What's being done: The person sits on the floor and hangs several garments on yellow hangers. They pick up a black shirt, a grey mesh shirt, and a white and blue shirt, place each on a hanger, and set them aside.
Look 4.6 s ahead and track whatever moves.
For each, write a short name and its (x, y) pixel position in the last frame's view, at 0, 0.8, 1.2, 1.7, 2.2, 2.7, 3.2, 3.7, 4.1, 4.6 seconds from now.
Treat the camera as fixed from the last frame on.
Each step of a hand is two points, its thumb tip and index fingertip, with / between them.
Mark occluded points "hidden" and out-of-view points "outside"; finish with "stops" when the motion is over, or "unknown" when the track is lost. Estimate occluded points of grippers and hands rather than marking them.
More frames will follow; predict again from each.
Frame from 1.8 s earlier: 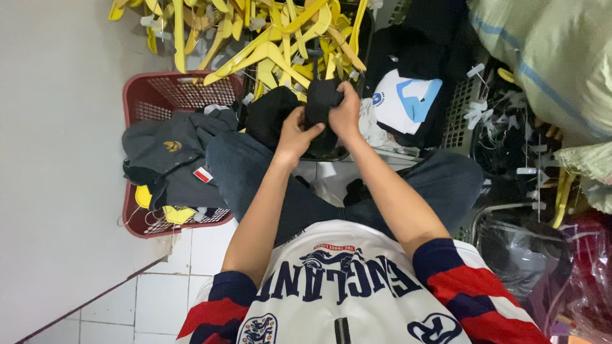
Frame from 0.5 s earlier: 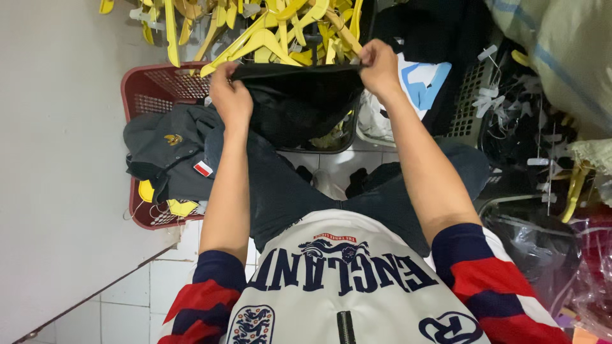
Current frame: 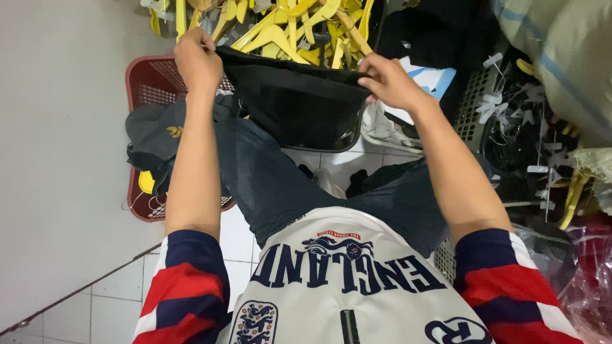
black garment with waistband: (295, 100) (307, 91) (314, 105) (299, 103) (301, 101) (325, 98) (313, 100) (300, 128) (301, 129) (291, 120)
left hand: (203, 50)/(207, 46) (228, 55)/(236, 60) (236, 76)/(242, 69) (330, 122)/(340, 99) (323, 118)/(335, 95) (292, 119)/(281, 112) (254, 88)/(252, 71) (335, 179)/(330, 175) (336, 177)/(338, 176) (308, 127)/(307, 127)
right hand: (360, 80)/(361, 74) (389, 57)/(379, 50) (390, 69)/(380, 65) (364, 76)/(353, 78) (366, 73)/(353, 75) (419, 57)/(404, 61) (382, 87)/(391, 74) (322, 117)/(325, 120) (320, 102)/(322, 103) (313, 103)/(318, 106)

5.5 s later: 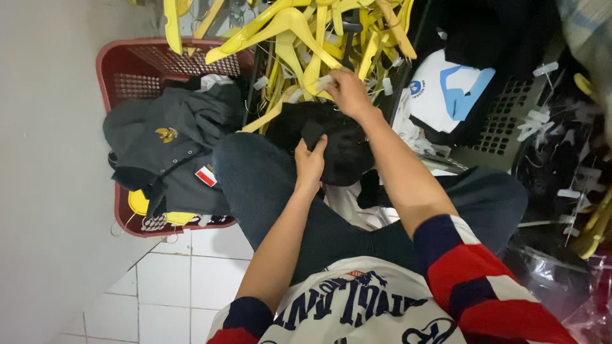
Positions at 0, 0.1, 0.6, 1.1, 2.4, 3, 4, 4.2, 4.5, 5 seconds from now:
black garment with waistband: (320, 137) (322, 136) (325, 137) (325, 140) (317, 143) (343, 161) (341, 159) (339, 160) (332, 162) (323, 167)
metal hanger with white clips: (325, 84) (337, 76) (393, 54) (386, 97) (341, 136) (369, 153) (372, 139) (362, 140) (346, 134) (349, 160)
left hand: (325, 135)/(324, 131) (325, 134)/(324, 130) (326, 132)/(325, 127) (328, 137)/(326, 132) (347, 122)/(343, 127) (361, 123)/(359, 123) (342, 114)/(348, 115) (329, 112)/(337, 115) (314, 115)/(327, 119) (314, 130)/(325, 132)
right hand: (326, 87)/(330, 81) (334, 74)/(332, 71) (398, 36)/(395, 35) (395, 78)/(395, 78) (357, 172)/(354, 139) (387, 162)/(377, 145) (398, 139)/(376, 131) (386, 147)/(363, 132) (367, 143)/(371, 124) (365, 171)/(353, 142)

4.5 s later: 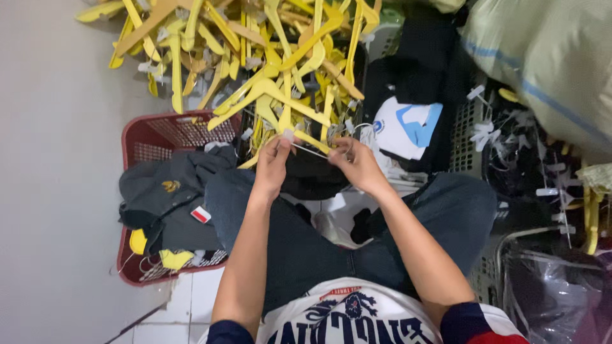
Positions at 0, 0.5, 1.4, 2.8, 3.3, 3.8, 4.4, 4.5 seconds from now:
black garment with waistband: (308, 176) (303, 182) (303, 176) (311, 150) (314, 163) (306, 163) (296, 161) (287, 165)
metal hanger with white clips: (316, 153) (320, 170) (316, 161) (382, 120) (334, 136) (310, 132) (297, 128) (316, 138)
left hand: (287, 140)/(299, 144) (290, 153)/(301, 156) (279, 155)/(280, 144) (267, 141)/(266, 132) (302, 136)/(301, 129) (280, 122)/(282, 121) (264, 117)/(267, 114) (274, 120)/(272, 115)
right hand: (332, 156)/(334, 144) (328, 171)/(317, 153) (328, 157)/(317, 153) (379, 142)/(382, 132) (347, 137)/(339, 129) (332, 154)/(347, 141) (321, 140)/(335, 149) (294, 150)/(299, 129)

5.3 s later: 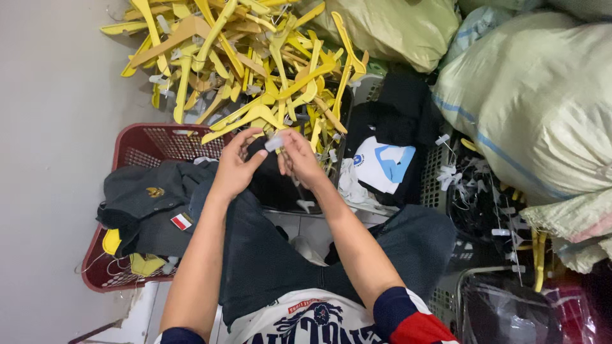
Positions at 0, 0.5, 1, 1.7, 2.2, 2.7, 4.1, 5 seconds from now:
metal hanger with white clips: (292, 175) (293, 164) (294, 162) (289, 163) (292, 162) (288, 144) (263, 138) (273, 147)
left hand: (265, 154)/(261, 134) (256, 147)/(255, 142) (257, 148)/(254, 145) (257, 148)/(253, 144) (267, 150)/(261, 141) (238, 141)/(233, 129) (207, 140)/(203, 131) (217, 144)/(216, 136)
right hand: (285, 137)/(276, 140) (279, 132)/(276, 134) (284, 128)/(280, 133) (269, 140)/(266, 144) (269, 140)/(265, 139) (299, 173)/(303, 154) (326, 162)/(328, 153) (324, 159)/(324, 153)

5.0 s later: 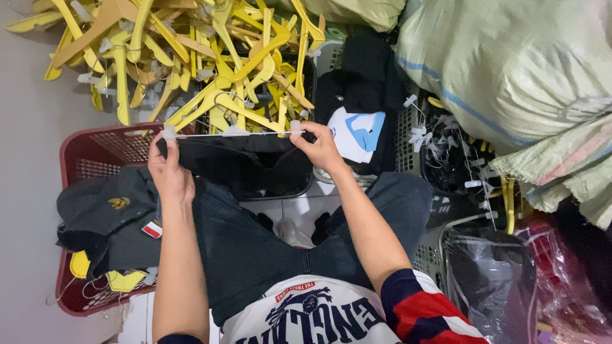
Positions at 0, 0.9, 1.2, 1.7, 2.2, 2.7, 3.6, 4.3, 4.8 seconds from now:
black garment with waistband: (244, 162) (227, 166) (262, 172) (259, 176) (263, 171) (263, 173) (266, 178) stops
metal hanger with white clips: (234, 133) (229, 141) (228, 150) (216, 153) (218, 150) (219, 152) stops
left hand: (172, 140)/(169, 131) (284, 146)/(277, 125) (289, 131)/(283, 121) (277, 134)/(272, 123) (276, 136)/(271, 123) (281, 138)/(275, 128) (281, 141)/(278, 133) stops
right hand: (292, 137)/(291, 129) (286, 135)/(284, 130) (283, 137)/(280, 134) (291, 164)/(287, 152) (299, 144)/(306, 139) (289, 154)/(291, 141) (289, 161)/(290, 148) (291, 149)/(298, 147) (289, 152)/(296, 149)

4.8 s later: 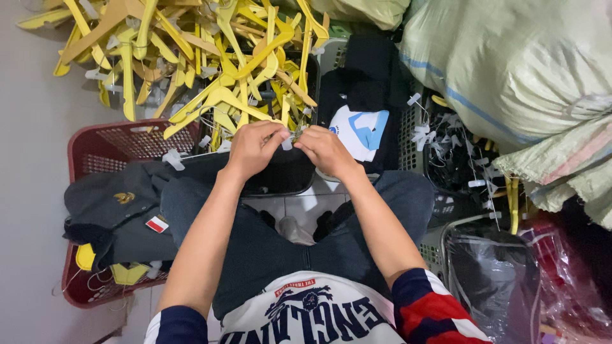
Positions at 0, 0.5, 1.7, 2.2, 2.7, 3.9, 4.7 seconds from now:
black garment with waistband: (271, 175) (269, 176) (258, 128) (229, 121) (167, 124) (19, 256) (113, 239)
metal hanger with white clips: (227, 149) (230, 146) (251, 85) (202, 61) (65, 83) outside (89, 293)
left hand: (287, 133)/(286, 131) (293, 137)/(289, 132) (196, 138)/(198, 122) (162, 139)/(168, 128) (49, 173)/(57, 158) outside/(36, 339) (134, 292)/(127, 299)
right hand: (297, 147)/(304, 144) (298, 137)/(297, 127) (313, 50)/(310, 48) outside (249, 138)/(235, 118) (41, 137)/(6, 132) (143, 213)/(134, 207)

